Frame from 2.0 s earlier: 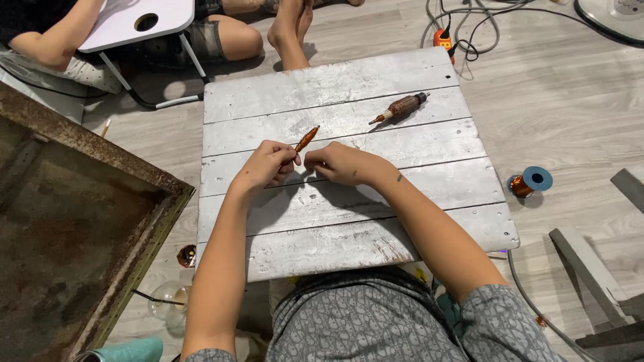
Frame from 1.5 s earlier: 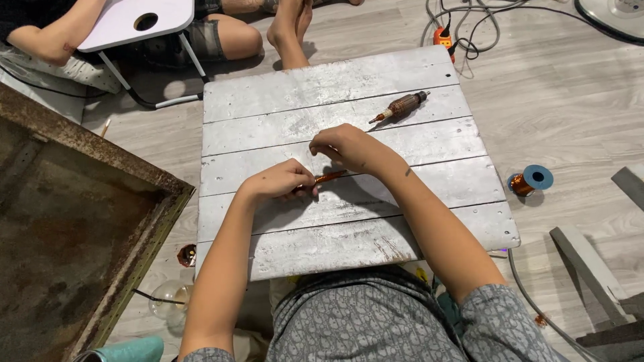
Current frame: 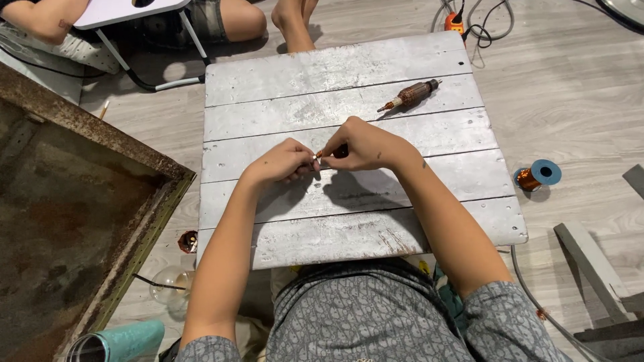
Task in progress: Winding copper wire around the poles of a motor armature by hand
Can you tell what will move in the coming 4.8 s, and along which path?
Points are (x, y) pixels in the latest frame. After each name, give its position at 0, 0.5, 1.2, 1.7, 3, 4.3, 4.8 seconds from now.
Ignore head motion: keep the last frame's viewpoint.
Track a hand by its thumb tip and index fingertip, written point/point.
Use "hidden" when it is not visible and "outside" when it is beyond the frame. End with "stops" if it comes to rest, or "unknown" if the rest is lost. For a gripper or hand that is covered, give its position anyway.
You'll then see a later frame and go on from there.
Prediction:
stick wound with copper wire: (324, 154) (312, 117) (329, 163) (321, 129) (312, 111) (332, 139) (337, 163)
left hand: (313, 160)/(316, 172) (297, 135)/(299, 147) (321, 167)/(320, 181) (309, 141)/(310, 155) (302, 127)/(304, 142) (316, 151)/(316, 166) (323, 169)/(327, 180)
right hand: (328, 160)/(318, 159) (329, 150)/(323, 154) (329, 156)/(322, 154) (331, 151)/(326, 151) (326, 143)/(320, 145) (331, 148)/(328, 148) (329, 150)/(322, 149)

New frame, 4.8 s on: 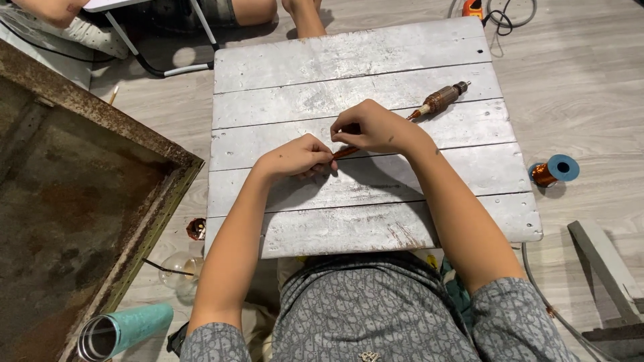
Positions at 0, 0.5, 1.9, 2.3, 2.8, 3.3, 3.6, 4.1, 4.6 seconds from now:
stick wound with copper wire: (345, 152) (332, 128) (335, 144) (328, 110) (340, 120) (344, 153) (329, 101) (345, 151) (302, 78)
left hand: (331, 158)/(335, 170) (321, 136)/(328, 150) (326, 151)/(330, 161) (315, 129)/(320, 144) (324, 133)/(327, 150) (327, 157)/(332, 165) (318, 119)/(324, 131) (330, 160)/(330, 176) (297, 98)/(307, 111)
right hand: (338, 138)/(331, 137) (338, 144)/(334, 143) (339, 145)/(337, 144) (334, 133)/(330, 134) (341, 133)/(334, 130) (342, 132)/(336, 130) (336, 131)/(336, 131) (344, 119)/(346, 119) (333, 118)/(334, 124)

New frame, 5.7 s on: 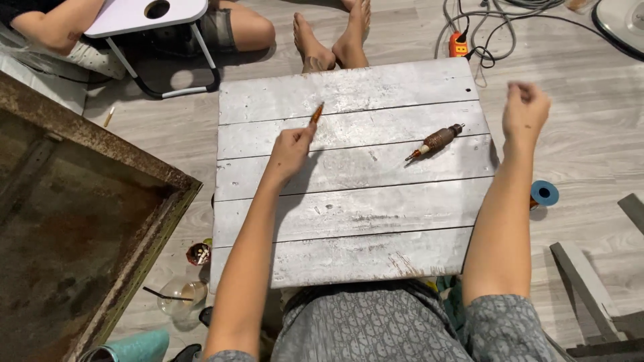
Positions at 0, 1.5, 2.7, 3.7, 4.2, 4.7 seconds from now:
stick wound with copper wire: (316, 116) (337, 81) (170, 86) (142, 115) (127, 130) (330, 86)
brown motor armature: (439, 140) (439, 140) (439, 86) (441, 80) (440, 84) (443, 88)
left hand: (312, 127)/(307, 153) (337, 92)/(338, 111) (173, 93)/(194, 122) (28, 230)/(49, 247) (142, 149)/(155, 151) (325, 93)/(312, 119)
right hand: (513, 91)/(507, 85) (498, 90)/(499, 89) (434, 97)/(432, 79) (439, 87)/(444, 87) (434, 95)/(451, 88) (331, 113)/(324, 109)

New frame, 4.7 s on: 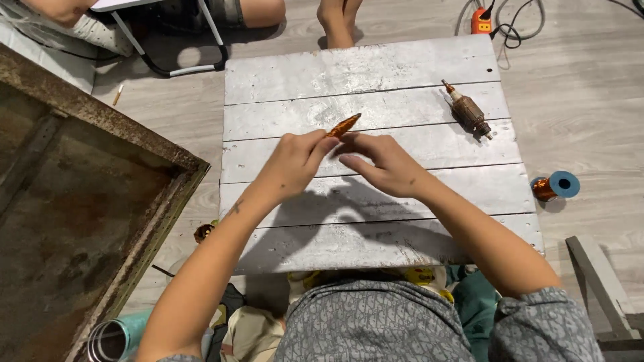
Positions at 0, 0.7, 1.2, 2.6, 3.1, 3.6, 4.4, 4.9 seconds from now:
stick wound with copper wire: (342, 127) (380, 183) (358, 124) (350, 122) (353, 145) (350, 119) (301, 83) (316, 90)
left hand: (336, 137)/(321, 160) (351, 185)/(349, 199) (339, 135)/(341, 150) (339, 134)/(334, 150) (352, 148)/(339, 161) (347, 129)/(336, 148) (301, 95)/(311, 123) (315, 102)/(321, 130)
right hand: (343, 157)/(335, 149) (378, 157)/(378, 165) (362, 157)/(366, 173) (366, 149)/(353, 147) (365, 151)/(364, 152) (361, 146)/(351, 139) (369, 125)/(373, 82) (365, 121)/(367, 88)

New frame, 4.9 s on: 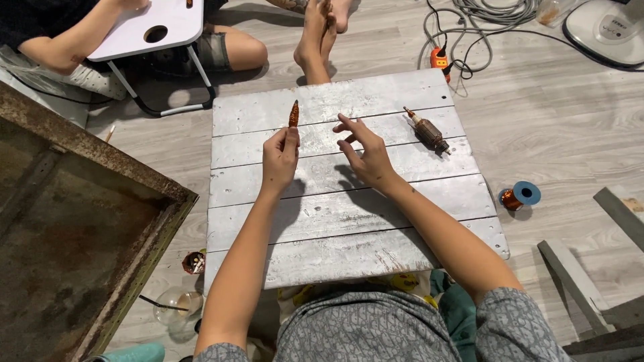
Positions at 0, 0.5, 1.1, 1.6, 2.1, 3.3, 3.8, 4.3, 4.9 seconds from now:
stick wound with copper wire: (294, 116) (303, 119) (315, 137) stops
left hand: (293, 126)/(300, 150) (306, 130)/(309, 151) (337, 150)/(333, 150) (332, 155)/(332, 155) (331, 152)/(330, 154) stops
right hand: (339, 141)/(338, 112) (355, 126)/(338, 124) (347, 139)/(335, 141) (354, 153)/(359, 146) (368, 137)/(356, 132) (371, 149)/(354, 146) (366, 151)/(354, 142) (363, 132)/(364, 156) (373, 146)/(358, 145)

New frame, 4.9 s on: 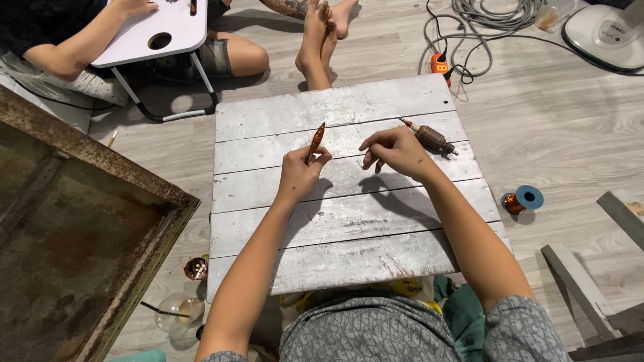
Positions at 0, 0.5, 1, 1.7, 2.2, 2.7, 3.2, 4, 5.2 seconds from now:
stick wound with copper wire: (317, 140) (314, 137) (315, 137) (316, 136) (315, 136) (296, 127) (292, 125) (243, 113) (314, 136)
left hand: (329, 158)/(329, 159) (327, 157)/(326, 157) (331, 156)/(329, 155) (329, 157)/(328, 156) (329, 154)/(328, 155) (316, 145)/(316, 145) (314, 144)/(315, 146) (247, 119)/(260, 128) (316, 142)/(314, 146)
right hand: (375, 151)/(361, 150) (366, 154)/(359, 147) (362, 143)/(368, 166) (367, 141)/(357, 137) (369, 142)/(358, 136) (381, 137)/(368, 115) (367, 134)/(368, 112) (397, 126)/(393, 119) (348, 153)/(346, 120)

